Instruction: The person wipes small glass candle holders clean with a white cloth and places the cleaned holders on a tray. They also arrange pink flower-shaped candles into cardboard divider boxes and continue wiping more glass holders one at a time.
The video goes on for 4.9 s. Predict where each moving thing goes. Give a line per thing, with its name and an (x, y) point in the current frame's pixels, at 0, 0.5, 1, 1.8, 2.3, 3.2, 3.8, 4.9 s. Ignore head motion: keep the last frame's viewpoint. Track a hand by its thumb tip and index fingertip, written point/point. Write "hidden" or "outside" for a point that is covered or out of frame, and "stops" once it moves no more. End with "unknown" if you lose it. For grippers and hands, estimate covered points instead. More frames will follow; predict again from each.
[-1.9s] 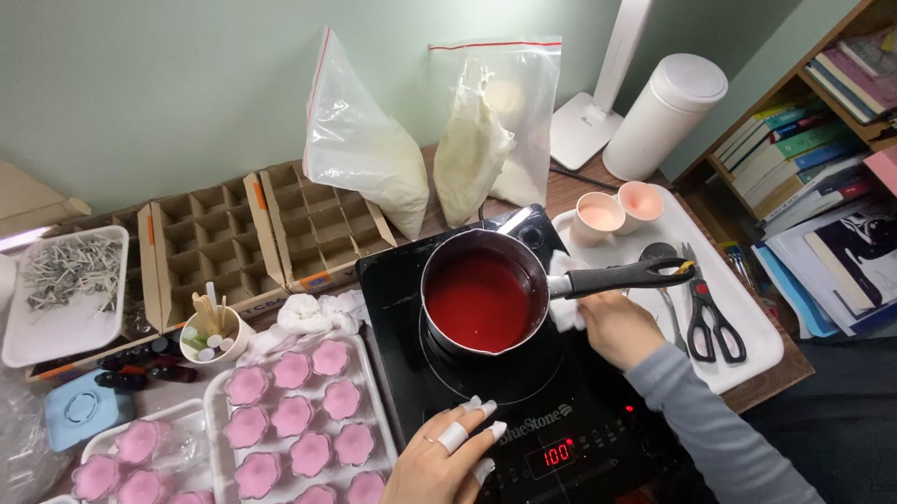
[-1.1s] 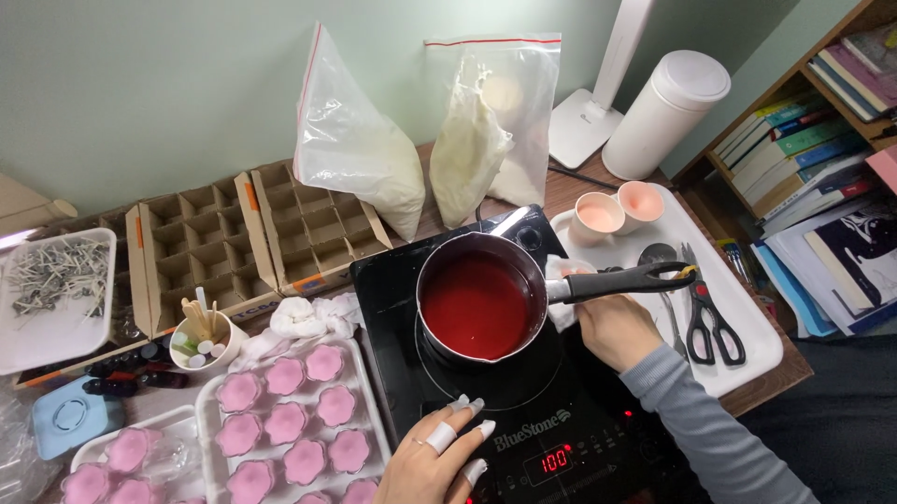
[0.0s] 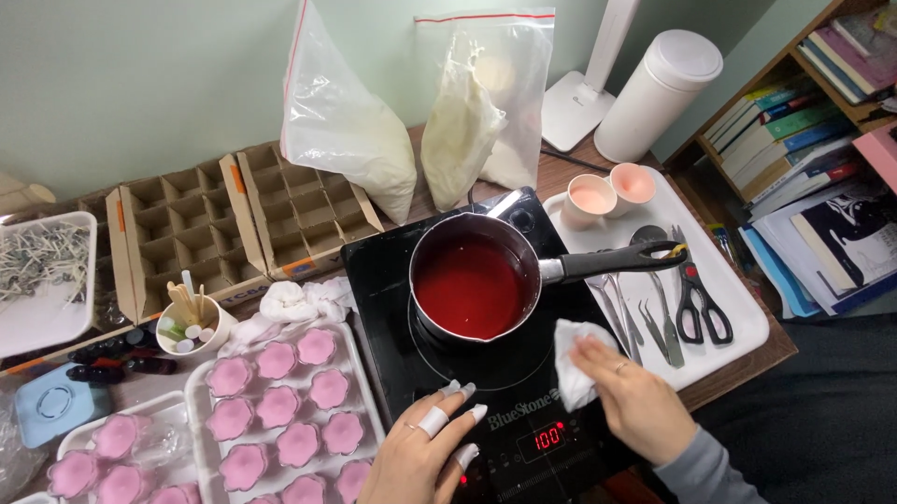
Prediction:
white cloth: (577, 361) (478, 421) (553, 392) (444, 426) (447, 436) (461, 462) (445, 472) (335, 485)
left hand: (468, 454)/(477, 412) (454, 457)/(461, 412) (427, 448)/(431, 407) (422, 433)/(405, 384) (409, 443)/(387, 393) (372, 429)/(378, 410) (425, 476)/(393, 398) (293, 466)/(289, 441)
right hand: (597, 379)/(571, 349) (505, 436)/(478, 416) (579, 404)/(555, 375) (468, 421)/(442, 400) (484, 419)/(468, 395) (501, 409)/(472, 399) (445, 420)/(410, 378) (396, 437)/(353, 434)

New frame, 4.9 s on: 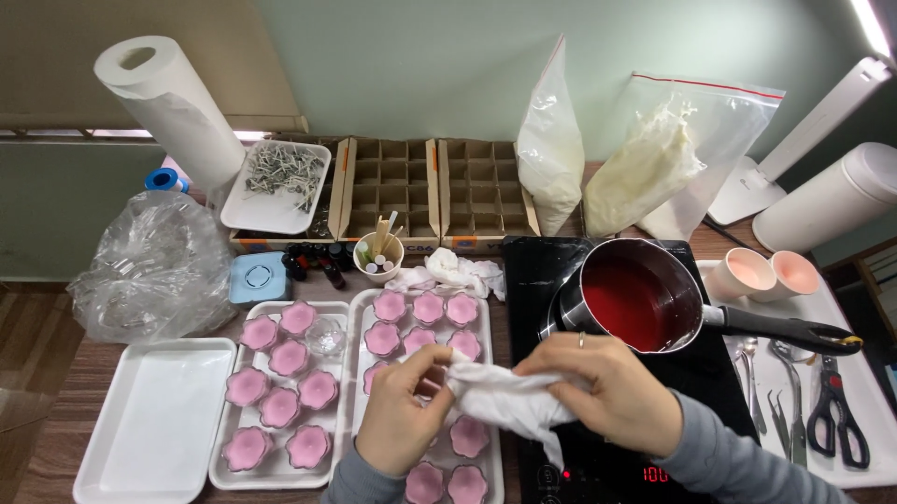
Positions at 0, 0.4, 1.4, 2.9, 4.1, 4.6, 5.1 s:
white cloth: (510, 400) (459, 261) (464, 266) stops
pink flower candle: (461, 309) (461, 309) (461, 309) (472, 221) hidden (467, 220) (467, 220)
pink flower candle: (428, 308) (428, 308) hidden (443, 302) (451, 222) (476, 181) (480, 197)
left hand: (457, 383)/(459, 363) (427, 254)/(430, 246) (448, 273)/(448, 270) (441, 313)/(433, 295) (445, 236)/(436, 202) (470, 189)/(466, 168) (473, 180)/(471, 174)
right hand: (557, 388)/(522, 372) (483, 260)/(472, 250) (479, 286)/(482, 279) (471, 247)/(476, 210) (468, 235)/(476, 215) (496, 194)/(497, 185) (481, 200)/(493, 195)

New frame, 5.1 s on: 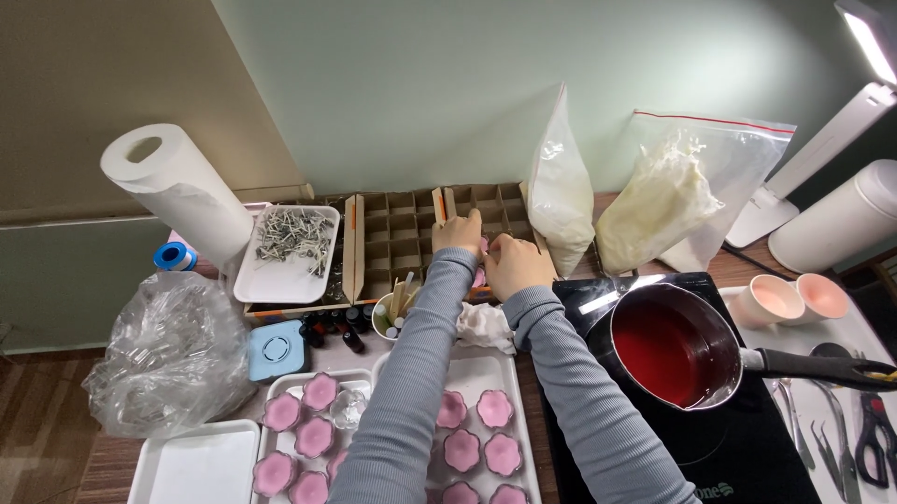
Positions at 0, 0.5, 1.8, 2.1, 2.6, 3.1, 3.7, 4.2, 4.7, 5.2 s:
pink flower candle: (493, 409) (493, 409) (485, 406) (488, 373) (493, 260) (495, 266) stops
pink flower candle: (450, 409) (450, 409) hidden hidden hidden (455, 316) (495, 233) (498, 241) (491, 240) (491, 240)
left hand: (474, 230)/(471, 224) (474, 268)/(471, 240) (453, 411)/(453, 392) (461, 421)/(453, 379) (459, 375)/(443, 309) (458, 326)/(443, 280) (497, 241)/(483, 203) (489, 230)/(486, 220) (460, 285)/(455, 270) (459, 458)/(447, 423)
right hand: (486, 257)/(497, 250) (480, 333)/(473, 315) (486, 428)/(482, 393) (479, 388)/(485, 354) (490, 269)/(499, 247) (495, 264)/(502, 255) (508, 244)/(515, 233) (500, 248)/(510, 243) (476, 307)/(478, 287) (493, 471)/(483, 428)

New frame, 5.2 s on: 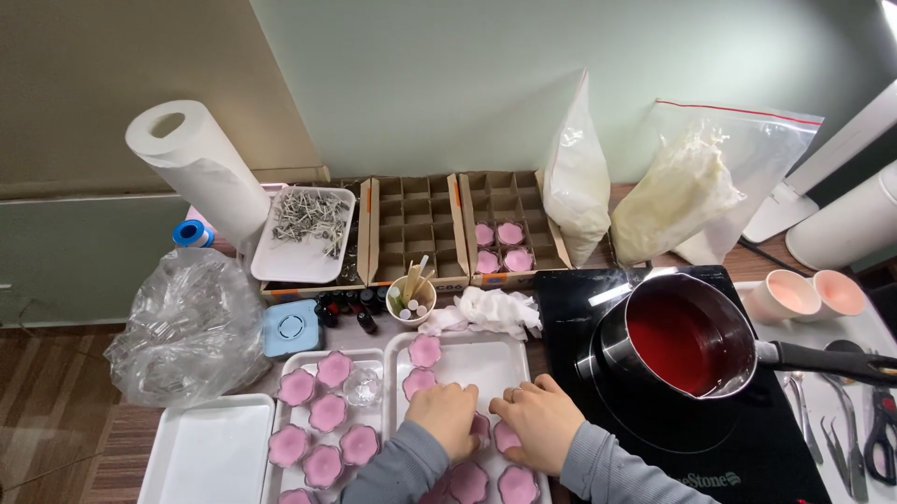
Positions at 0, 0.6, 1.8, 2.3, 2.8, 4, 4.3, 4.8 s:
pink flower candle: (506, 437) (498, 427) (504, 265) (503, 215) (497, 195) stops
pink flower candle: (478, 428) hidden (487, 198) (488, 195) hidden hidden hidden (479, 204)
left hand: (476, 442)/(465, 409) (477, 435)/(474, 405) (488, 211)/(480, 194) (482, 194)/(479, 192) (482, 193)/(477, 182) (480, 183)/(475, 179) (476, 188)/(474, 186) (473, 198)/(474, 193)
right hand: (509, 455)/(500, 414) (507, 448)/(507, 404) (501, 276)/(513, 247) (502, 220)/(511, 196) (497, 199)/(508, 175) (511, 188)/(513, 170) (495, 206)/(486, 196) (501, 205)/(495, 192)

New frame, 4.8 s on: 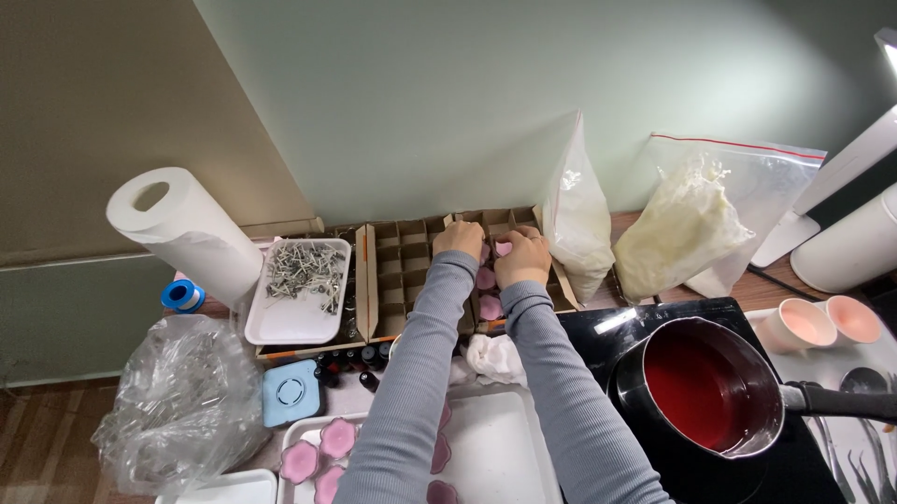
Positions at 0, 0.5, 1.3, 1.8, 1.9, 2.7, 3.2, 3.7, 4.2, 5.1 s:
pink flower candle: (503, 248) (522, 256) stops
pink flower candle: hidden hidden (441, 435) (437, 441) (436, 440) (462, 314) (453, 323) (456, 324) (459, 321) (466, 321)
pink flower candle: hidden (435, 425) (448, 464) (445, 470) (444, 473) (409, 324) (419, 301) (423, 313) (427, 312) (431, 327)
left hand: (476, 247)/(477, 241) (463, 316)/(476, 301) (454, 488)/(423, 451) (451, 499)/(412, 446) (451, 503)/(415, 453) (426, 345)/(395, 312) (426, 321)/(410, 288) (425, 333)/(422, 304) (424, 326)/(423, 305) (410, 388)/(414, 376)
right hand: (508, 256)/(500, 242) (493, 320)/(485, 305) outside (453, 443)/(417, 429) (437, 447)/(421, 432) (459, 330)/(458, 299) (462, 338)/(452, 314) (476, 327)/(463, 315) (476, 329)/(460, 308) (495, 429)/(484, 398)

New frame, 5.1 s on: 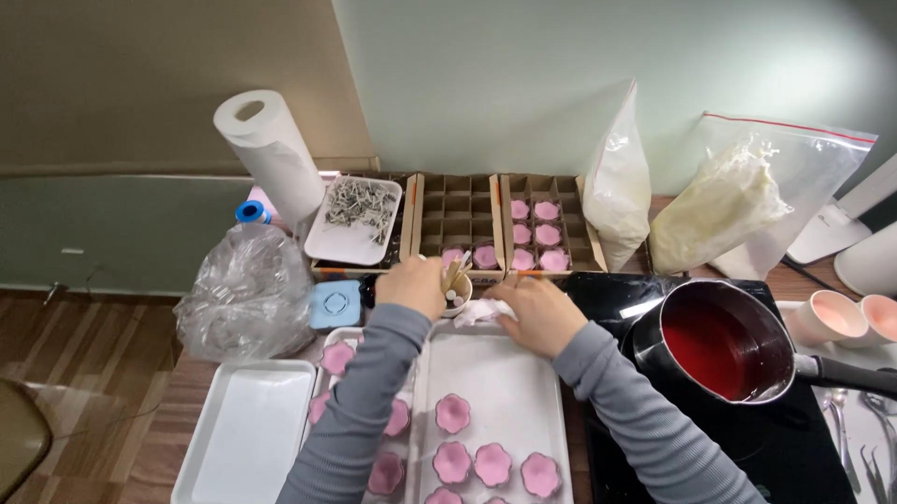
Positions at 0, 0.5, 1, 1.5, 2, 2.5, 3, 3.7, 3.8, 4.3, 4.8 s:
pink flower candle: (451, 413) (450, 377) (448, 338) (430, 244) (432, 248) (431, 251) stops
pink flower candle: (492, 463) (493, 463) (501, 445) (504, 411) (498, 236) (455, 216) (453, 231) stops
pink flower candle: (540, 475) (540, 475) (540, 475) (540, 475) (540, 475) (540, 475) (540, 475) (540, 475) (540, 475) (542, 479) (537, 414)
left hand: (433, 282)/(437, 274) (465, 426)/(461, 401) (451, 357)/(438, 326) (427, 254)/(430, 227) (424, 248)/(429, 244) (425, 234)/(426, 234) (421, 259)/(429, 241) (406, 241)/(407, 245) (406, 243)/(408, 245) (459, 448)/(475, 415) (454, 488)/(463, 448)
right hand: (501, 318)/(494, 295) (503, 491)/(489, 450) (503, 471)/(503, 427) (507, 431)/(503, 390) (482, 242)/(506, 221) (449, 225)/(455, 203) (456, 239)/(456, 218) (480, 269)/(476, 250) (486, 305)/(482, 285) outside/(523, 473) (532, 434)/(520, 399)

